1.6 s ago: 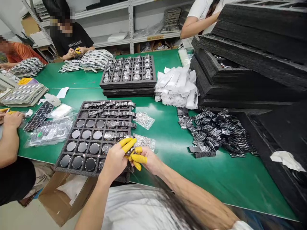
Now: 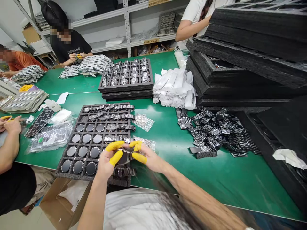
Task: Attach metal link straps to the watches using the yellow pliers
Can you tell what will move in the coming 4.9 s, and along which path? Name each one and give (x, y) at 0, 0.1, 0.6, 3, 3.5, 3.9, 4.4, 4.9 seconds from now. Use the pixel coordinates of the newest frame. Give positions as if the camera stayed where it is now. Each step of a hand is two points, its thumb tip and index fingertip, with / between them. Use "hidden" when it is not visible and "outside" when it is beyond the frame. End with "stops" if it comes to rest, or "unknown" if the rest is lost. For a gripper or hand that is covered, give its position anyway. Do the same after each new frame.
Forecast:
black watch with metal link strap: (123, 155) (124, 151) (121, 140) stops
black metal link strap: hidden hidden hidden hidden (143, 194) (143, 190) (144, 185) (142, 181)
left hand: (123, 151)/(124, 143) (121, 150)/(121, 139) (115, 138)/(117, 135) unknown
right hand: (133, 155)/(134, 157) (134, 150)/(133, 150) (160, 128)/(157, 119) (149, 149)/(149, 153) (147, 147)/(147, 147) (158, 146)/(156, 148) (162, 150)/(159, 150) (149, 184)/(155, 187)

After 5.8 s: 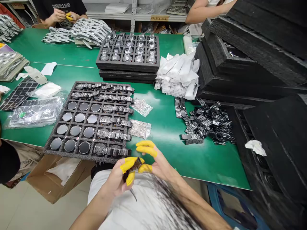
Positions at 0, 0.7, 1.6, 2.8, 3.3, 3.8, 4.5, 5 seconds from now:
round black watch case: (95, 107) (93, 112) (127, 150) (124, 158) (117, 164) (124, 169) (120, 170) (125, 164)
black metal link strap: (131, 171) (161, 159) (134, 154) (130, 164) (132, 173) (133, 164) (123, 164) (131, 158)
left hand: (132, 159)/(142, 163) (98, 112)/(99, 111) (130, 154)/(134, 146) (127, 163)/(133, 153) (123, 162)/(122, 155) (131, 172)/(126, 163) (128, 166)/(129, 156) (132, 164)/(132, 150)
right hand: (139, 170)/(135, 158) (170, 154)/(165, 154) (130, 156)/(128, 160) (127, 157)/(127, 164) (128, 162)/(125, 163) (129, 162)/(132, 162) (154, 125)/(153, 128) (141, 161)/(140, 158)

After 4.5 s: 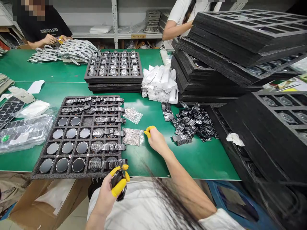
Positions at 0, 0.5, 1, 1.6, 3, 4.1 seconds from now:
round black watch case: (118, 184) (122, 176) (122, 180) (115, 176) (121, 172) (106, 152)
black metal link strap: (121, 177) (126, 170) (126, 171) (124, 182) (129, 179) (111, 152)
left hand: (126, 178)/(126, 167) (129, 176)/(128, 160) (127, 180)/(127, 162) (123, 175)/(122, 162) (126, 183)/(133, 167) (104, 161)/(107, 149)
right hand: (147, 132)/(146, 134) (137, 171)/(136, 168) (134, 170)/(133, 169) (143, 171)/(138, 172) (128, 172)/(127, 182) (115, 150)/(108, 144)

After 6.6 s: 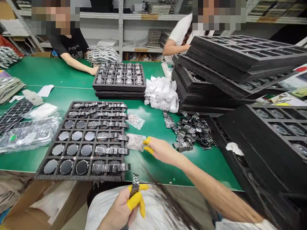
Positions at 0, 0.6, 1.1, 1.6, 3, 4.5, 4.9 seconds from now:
black metal link strap: (135, 187) (123, 186) (126, 180) (125, 180) (127, 182) (169, 163) (152, 169)
left hand: (141, 191)/(149, 194) (125, 181)/(128, 181) (127, 169)/(129, 170) (124, 172)/(128, 172) (130, 177)/(134, 180) (84, 127)/(82, 125) (88, 122)/(87, 123)
right hand: (146, 151)/(144, 152) (148, 145)/(146, 147) (133, 175)/(130, 173) (133, 172)/(129, 171) (134, 182)/(132, 174) (170, 157)/(166, 164) (154, 163)/(147, 167)

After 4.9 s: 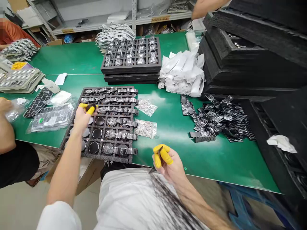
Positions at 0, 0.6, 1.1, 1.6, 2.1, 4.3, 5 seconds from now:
round black watch case: (89, 109) (132, 157) (130, 153) (131, 156) (121, 165) (132, 165) (134, 172)
black metal link strap: (160, 155) (138, 162) (137, 163) (137, 164) (133, 165) (139, 160) (141, 167)
left hand: (97, 108)/(96, 108) (128, 159)/(140, 149) (131, 163)/(140, 149) (134, 166)/(139, 152) (128, 166)/(122, 160) (140, 167)/(140, 153) (141, 176)/(140, 162)
right hand: (162, 149)/(154, 152) (132, 162)/(136, 170) (137, 156)/(137, 165) (136, 159)/(137, 167) (133, 161)/(136, 158) (143, 161)/(146, 160) (151, 164)/(142, 162)

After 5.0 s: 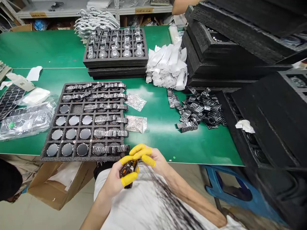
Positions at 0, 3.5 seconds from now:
round black watch case: (127, 171) (104, 170)
black metal link strap: (134, 164) (112, 172)
right hand: (143, 160)/(134, 160) (113, 175)/(107, 164)

